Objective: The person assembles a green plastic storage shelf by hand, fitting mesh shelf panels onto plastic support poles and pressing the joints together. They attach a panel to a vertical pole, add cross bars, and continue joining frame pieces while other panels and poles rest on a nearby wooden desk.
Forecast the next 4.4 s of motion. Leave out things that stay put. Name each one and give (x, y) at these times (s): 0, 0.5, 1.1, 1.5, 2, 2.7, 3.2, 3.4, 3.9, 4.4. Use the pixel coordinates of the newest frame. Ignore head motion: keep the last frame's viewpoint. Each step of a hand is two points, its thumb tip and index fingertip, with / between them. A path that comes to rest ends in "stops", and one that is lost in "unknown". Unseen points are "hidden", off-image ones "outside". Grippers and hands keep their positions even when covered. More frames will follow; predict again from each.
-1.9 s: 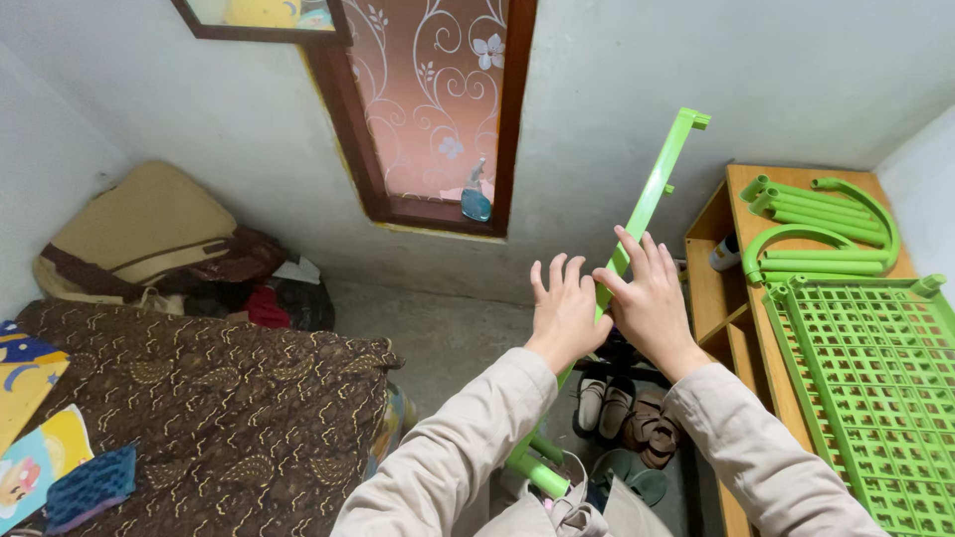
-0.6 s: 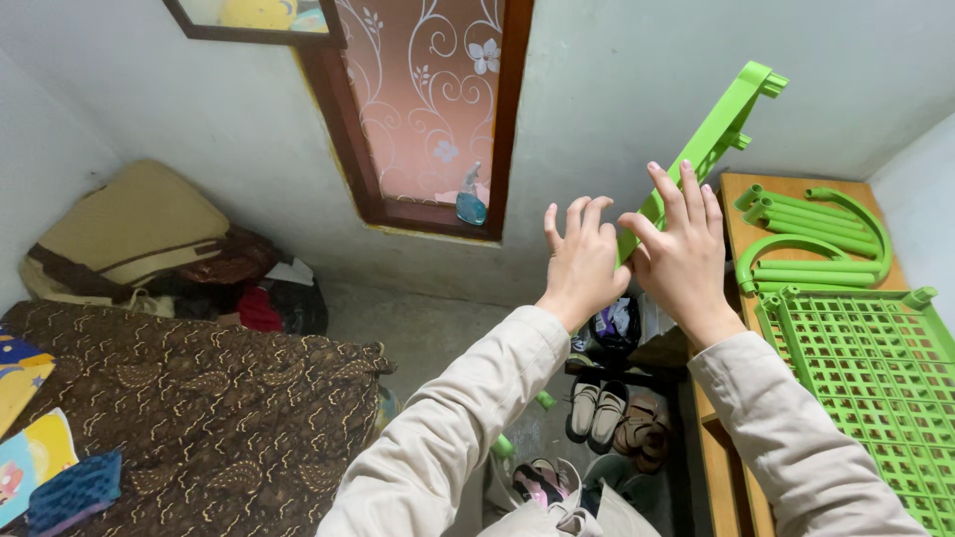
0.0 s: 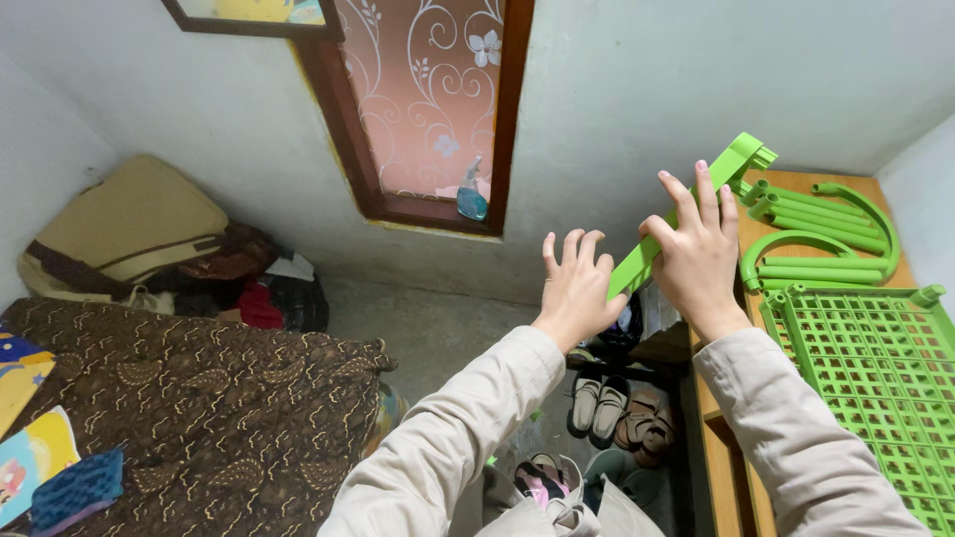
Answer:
green mesh shelf panel: (624, 286) (614, 274) (604, 286) (607, 300) (593, 319) (594, 329) (588, 312) (588, 297) (607, 272) (634, 293)
left hand: (623, 295)/(604, 269) (616, 288)/(598, 263) (611, 302)/(580, 291) (609, 309)/(576, 302) (610, 291)/(594, 275) (617, 296)/(600, 282) (607, 292)/(600, 279) (607, 287)/(598, 280) (635, 292)/(626, 288) (653, 291)/(640, 291)
right hand: (659, 235)/(650, 234) (620, 267)/(612, 251) (637, 265)/(635, 238) (659, 242)/(676, 223) (627, 267)/(632, 242) (630, 278)/(625, 251) (624, 272)/(620, 246) (624, 272)/(620, 250) (657, 302)/(658, 279) (719, 264)/(720, 235)

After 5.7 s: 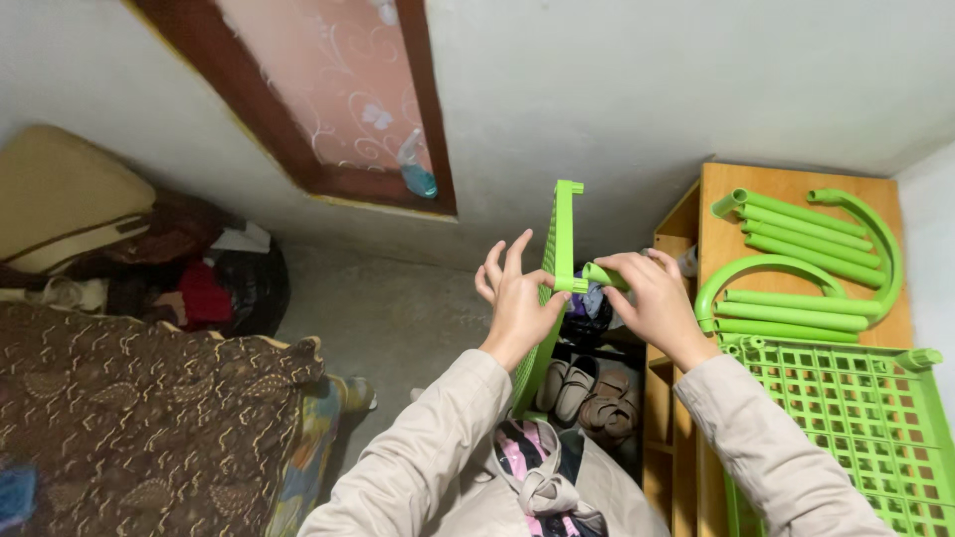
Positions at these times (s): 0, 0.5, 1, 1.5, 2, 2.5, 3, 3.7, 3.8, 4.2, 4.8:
green mesh shelf panel: (549, 306) (529, 301) (524, 302) (526, 308) (522, 312) (524, 307) (521, 307) (513, 309) (512, 309) (518, 304) (509, 301)
short green plastic tube: (606, 276) (588, 306) (573, 315) (565, 323) (560, 331) (561, 328) (556, 327) (553, 324) stops
left hand: (568, 299)/(555, 296) (553, 316)/(541, 316) (543, 320)/(534, 316) (543, 329)/(534, 325) (543, 338)/(531, 334) (541, 332)/(532, 330) stops
right hand: (606, 290)/(601, 262) (593, 320)/(582, 293) (577, 326)/(581, 303) (566, 334)/(573, 310) (557, 340)/(565, 317) (558, 338)/(564, 313) (552, 334)/(555, 315) (553, 329)/(554, 312) (551, 330)/(552, 313) (548, 335)/(551, 312) (547, 328)/(557, 306)

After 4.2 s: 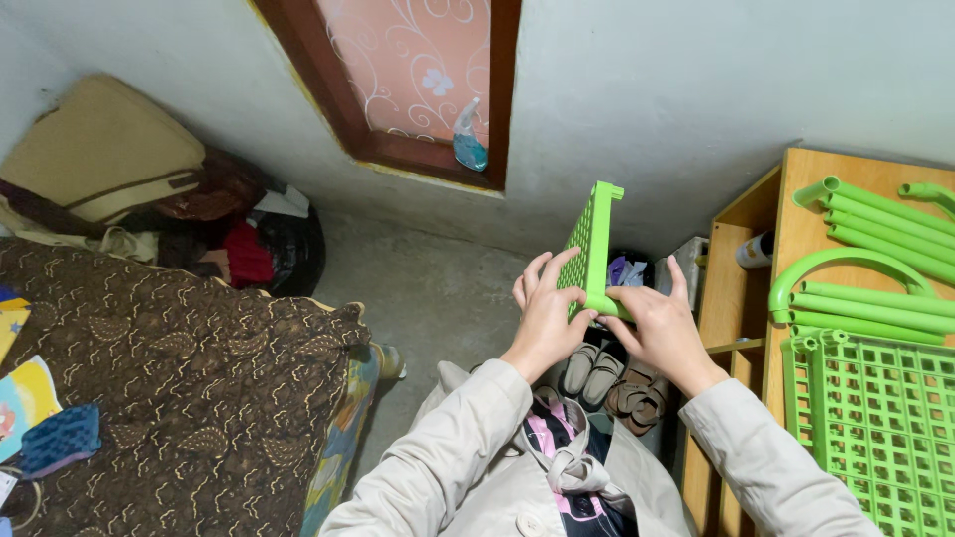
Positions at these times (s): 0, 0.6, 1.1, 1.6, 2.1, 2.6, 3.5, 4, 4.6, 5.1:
green mesh shelf panel: (575, 283) (566, 280) (564, 290) (572, 291) (571, 289) (572, 291) (588, 293) (587, 309) (554, 322) (547, 316)
short green plastic tube: (618, 307) (620, 300) (623, 308) (618, 302) (617, 300) (614, 303) (622, 336) (610, 367) (605, 391) (572, 388)
left hand: (591, 316)/(583, 312) (593, 311)/(583, 308) (595, 319)/(588, 314) (590, 310)/(582, 305) (591, 309)/(580, 306) (588, 312)/(579, 308) (595, 340)/(589, 333) (581, 289)/(577, 270) (574, 243)/(565, 238) (577, 267)/(570, 261)
right hand: (604, 317)/(608, 294) (605, 309)/(617, 288) (607, 318)/(616, 297) (610, 312)/(617, 288) (604, 309)/(612, 288) (603, 312)/(609, 292) (595, 281)/(597, 269) (586, 315)/(584, 299) (567, 342)/(555, 317) (613, 313)/(611, 284)

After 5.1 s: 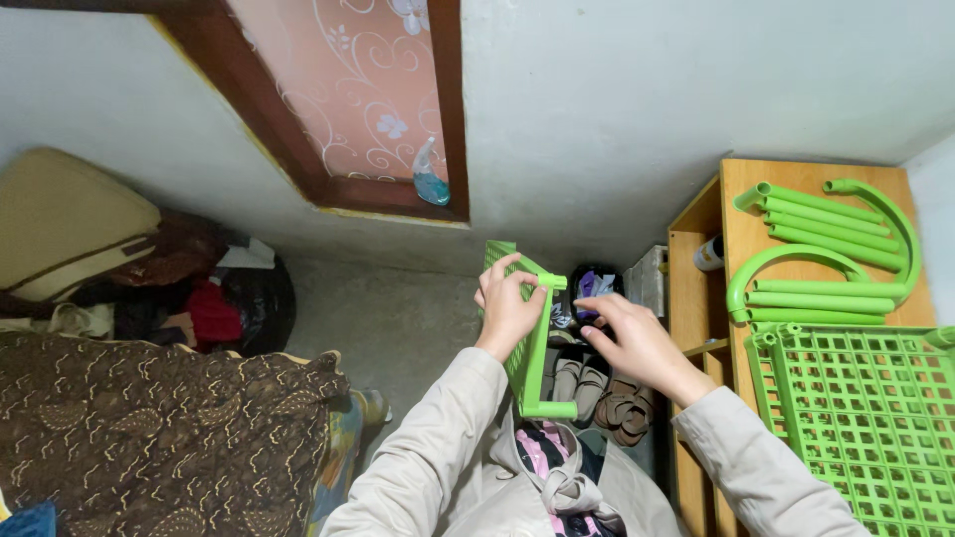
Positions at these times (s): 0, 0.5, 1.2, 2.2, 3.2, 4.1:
green mesh shelf panel: (524, 340) (580, 331) (602, 325) (549, 343) (551, 373) (550, 380)
short green plastic tube: (557, 409) (631, 395) (645, 399) (597, 420) (588, 456) (589, 461)
short green plastic tube: (752, 195) (752, 195) (739, 203) (616, 264) (602, 305) (605, 309)
left hand: (546, 289)/(539, 284) (602, 270)/(582, 261) (618, 274)/(596, 276) (574, 277)/(557, 278) (571, 315)/(555, 311) (573, 320)/(558, 315)
right hand: (585, 330)/(580, 303) (676, 258)/(684, 226) (694, 217)/(706, 180) (604, 280)/(596, 253) (593, 318)/(602, 294) (598, 325)/(606, 300)

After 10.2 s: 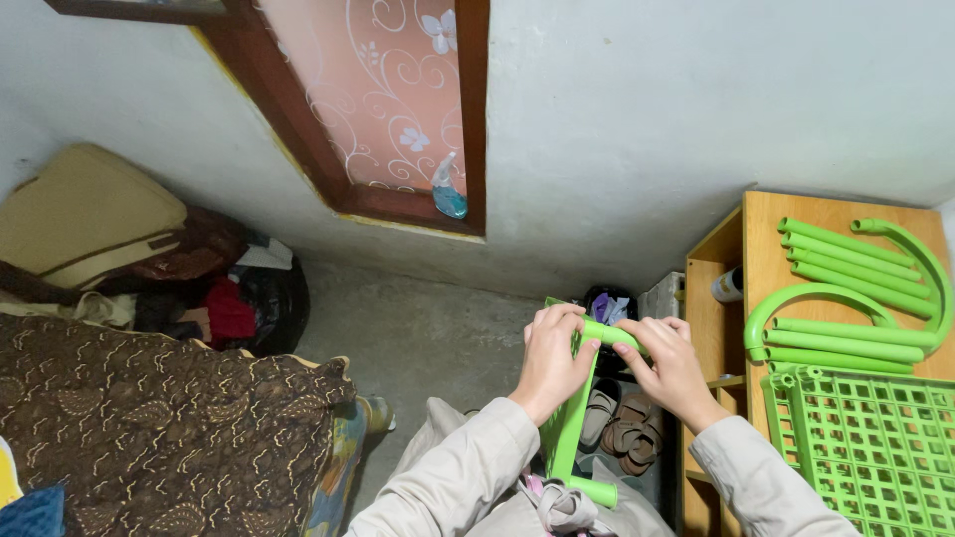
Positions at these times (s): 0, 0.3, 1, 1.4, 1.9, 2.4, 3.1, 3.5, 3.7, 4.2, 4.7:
short green plastic tube: (618, 336) (622, 337) (607, 331) (617, 338) (626, 341) (625, 338) (617, 338) (614, 339) (615, 335) (598, 327) (599, 326)

